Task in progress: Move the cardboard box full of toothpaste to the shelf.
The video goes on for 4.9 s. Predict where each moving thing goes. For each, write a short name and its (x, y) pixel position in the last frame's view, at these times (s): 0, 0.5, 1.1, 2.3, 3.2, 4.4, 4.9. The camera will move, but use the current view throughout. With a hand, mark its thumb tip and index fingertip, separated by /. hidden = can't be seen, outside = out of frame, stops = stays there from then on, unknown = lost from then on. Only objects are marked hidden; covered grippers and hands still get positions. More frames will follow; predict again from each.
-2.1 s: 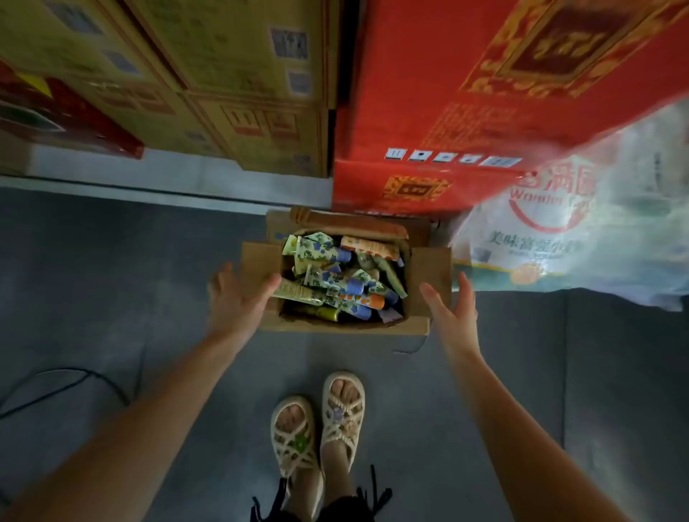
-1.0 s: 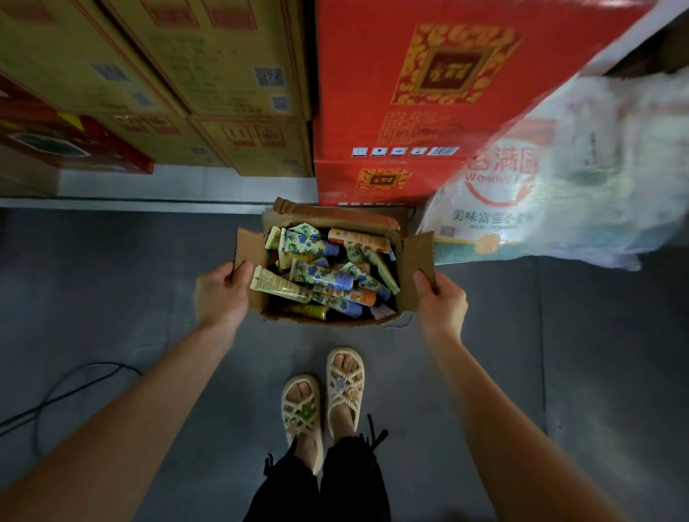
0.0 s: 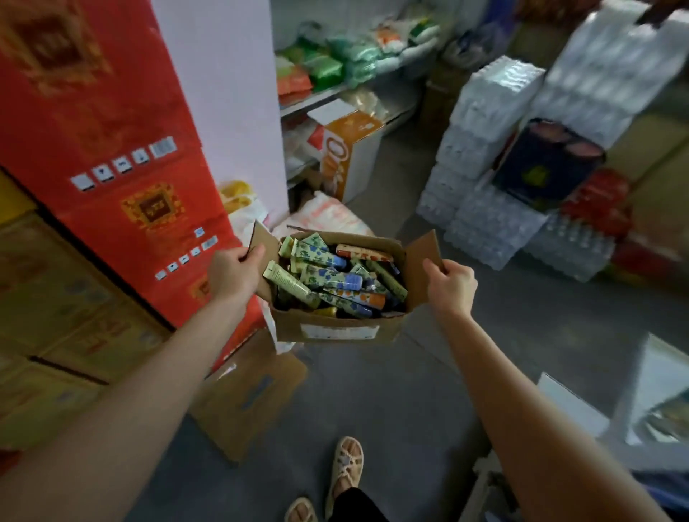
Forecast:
open cardboard box of tubes: (339, 286) (448, 221) (527, 151) outside outside outside outside
blue floral tube: (332, 280) (447, 209) (530, 137) outside outside outside outside
blue floral tube: (319, 255) (443, 185) (534, 115) outside outside hidden hidden
left hand: (262, 246)/(257, 273) (399, 164)/(395, 185) (500, 99)/(493, 107) outside outside outside outside
right hand: (429, 258)/(428, 281) (534, 215)/(525, 233) (607, 153)/(596, 168) outside outside outside outside

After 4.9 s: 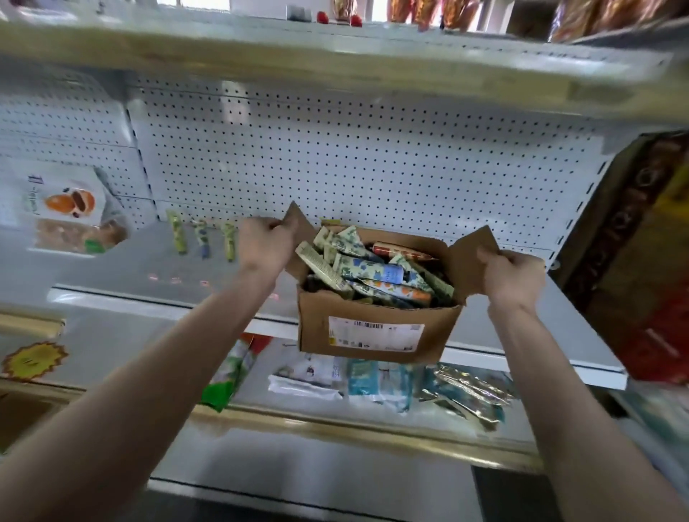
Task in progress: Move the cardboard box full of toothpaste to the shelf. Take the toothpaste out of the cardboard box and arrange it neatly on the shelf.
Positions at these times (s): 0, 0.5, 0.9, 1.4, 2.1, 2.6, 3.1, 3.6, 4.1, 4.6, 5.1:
open cardboard box of tubes: (379, 296) (430, 274) (423, 267) (408, 262) (396, 262) (389, 261) stops
blue floral tube: (369, 270) (426, 257) (424, 247) (407, 240) (392, 233) (395, 235) (395, 235) (395, 235) (396, 228) (343, 190) (301, 217)
left hand: (293, 216)/(292, 225) (371, 205)/(367, 227) (379, 197)/(378, 208) (376, 190)/(381, 194) (388, 190)/(390, 182) (374, 205)/(375, 198) (365, 230)/(365, 219) (354, 232)/(357, 222) (354, 237)/(356, 230) (319, 221)/(322, 215) (296, 241)/(297, 237)
right hand: (481, 250)/(477, 256) (525, 246)/(526, 264) (511, 246)/(508, 262) (478, 252)/(474, 250) (402, 261)/(412, 257) (429, 246)/(469, 257) (407, 206)/(411, 204) (386, 225)/(401, 228) (386, 225)/(398, 231) (339, 198)/(343, 194) (294, 228)/(305, 228)

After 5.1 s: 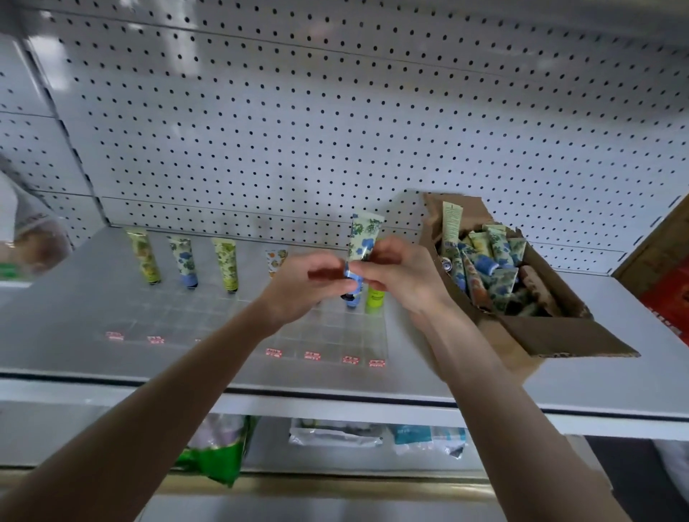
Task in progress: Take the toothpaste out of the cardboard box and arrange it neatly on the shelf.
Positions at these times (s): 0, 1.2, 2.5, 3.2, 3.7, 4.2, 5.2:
blue floral tube: (361, 250) (357, 287) (357, 289) (357, 278) stops
blue floral tube: (479, 258) (479, 258) (479, 258) (479, 258) (479, 258) (482, 260) (496, 219)
left hand: (353, 286)/(350, 278) (350, 302)/(350, 296) (347, 300)/(349, 294) (346, 278)/(349, 274) (434, 257)/(442, 254) (446, 247)/(452, 242) (437, 249)/(445, 247)
right hand: (349, 267)/(361, 261) (357, 288)/(361, 281) (359, 296)/(363, 287) (384, 266)/(385, 266) (500, 224)/(505, 221) (485, 249)/(489, 244) (493, 227)/(502, 231)

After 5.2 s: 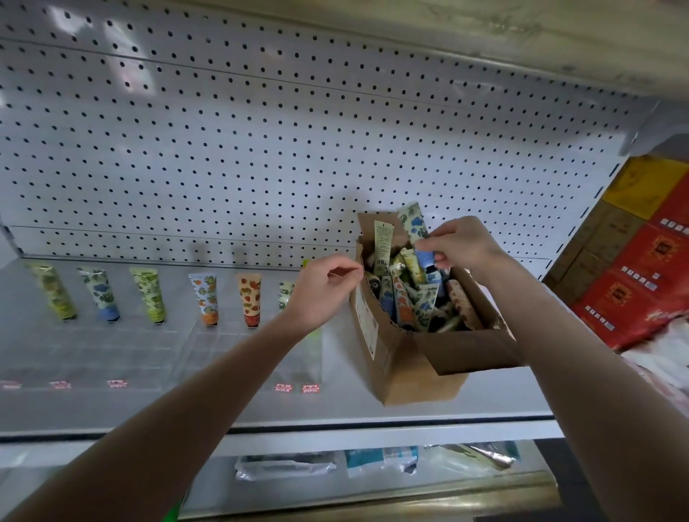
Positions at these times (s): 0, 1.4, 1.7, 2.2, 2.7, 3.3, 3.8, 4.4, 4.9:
blue floral tube: (418, 237) (287, 326) (289, 333) (285, 336) (284, 337) (277, 337) (279, 342) stops
left hand: (360, 269)/(367, 266) (284, 343)/(280, 342) (285, 343)/(285, 341) (281, 342)/(283, 344) (278, 337)/(278, 340) (271, 336)/(275, 328) (288, 291)/(293, 285) (303, 285)/(307, 277) (364, 269)/(369, 268)
right hand: (415, 244)/(425, 247) (287, 319)/(296, 319) (290, 327)/(298, 327) (288, 330)/(294, 326) (287, 331)/(293, 329) (289, 329)/(300, 318) (333, 255)/(328, 255) (422, 239)/(422, 238) (427, 271)/(440, 272)

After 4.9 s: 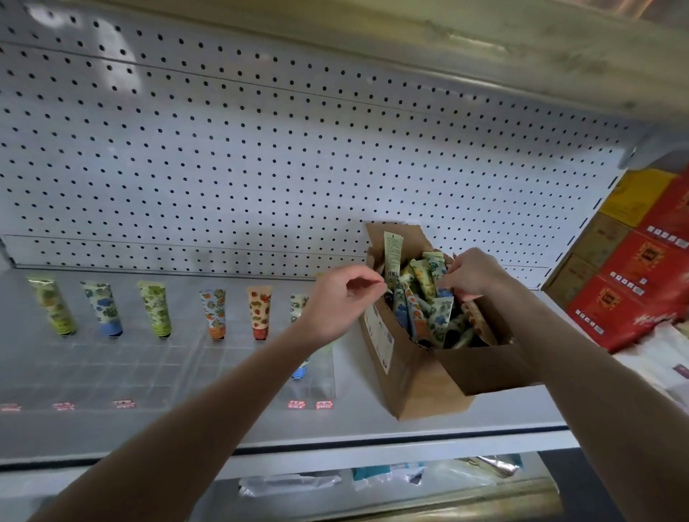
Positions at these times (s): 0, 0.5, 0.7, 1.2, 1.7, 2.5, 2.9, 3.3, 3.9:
blue floral tube: (438, 273) (440, 269) (423, 254) (322, 299) (301, 350) (300, 369) stops
left hand: (382, 284)/(387, 282) (373, 283)/(378, 281) (374, 286)/(373, 276) (322, 325)/(320, 316) (297, 368)/(291, 361) (291, 378)/(289, 375) (288, 378)/(290, 376) (283, 371)/(287, 366) (308, 317)/(311, 311)
right hand: (438, 283)/(452, 285) (432, 265)/(449, 269) (408, 248)/(422, 251) (302, 297)/(327, 303) (295, 349)/(308, 346) (297, 368)/(305, 362) (295, 368)/(304, 360) (296, 363)/(305, 352) (336, 301)/(335, 302)

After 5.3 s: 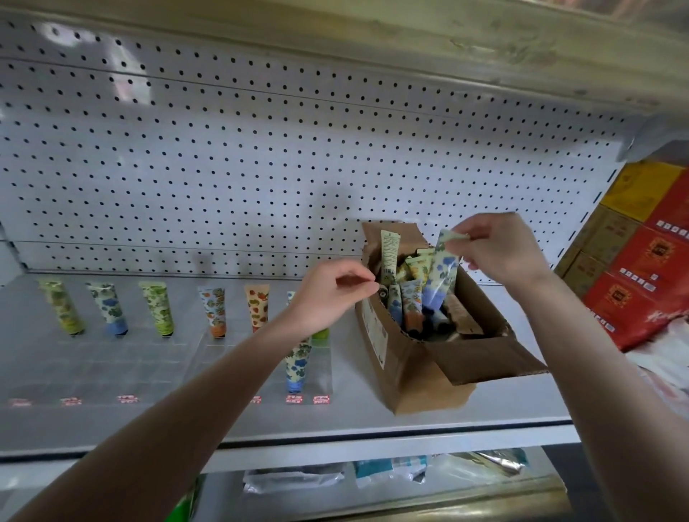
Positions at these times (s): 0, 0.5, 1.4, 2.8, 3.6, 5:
blue floral tube: (442, 271) (339, 249) (261, 284) (264, 298) (264, 304) (267, 312)
left hand: (376, 283)/(378, 278) (329, 277)/(327, 264) (260, 304)/(263, 298) (261, 294)/(261, 297) (264, 293)/(262, 290) (267, 292)/(269, 294)
right hand: (447, 241)/(448, 235) (352, 219)/(349, 212) (275, 261)/(274, 257) (270, 274)/(267, 272) (276, 282)/(274, 277) (279, 283)/(274, 280)

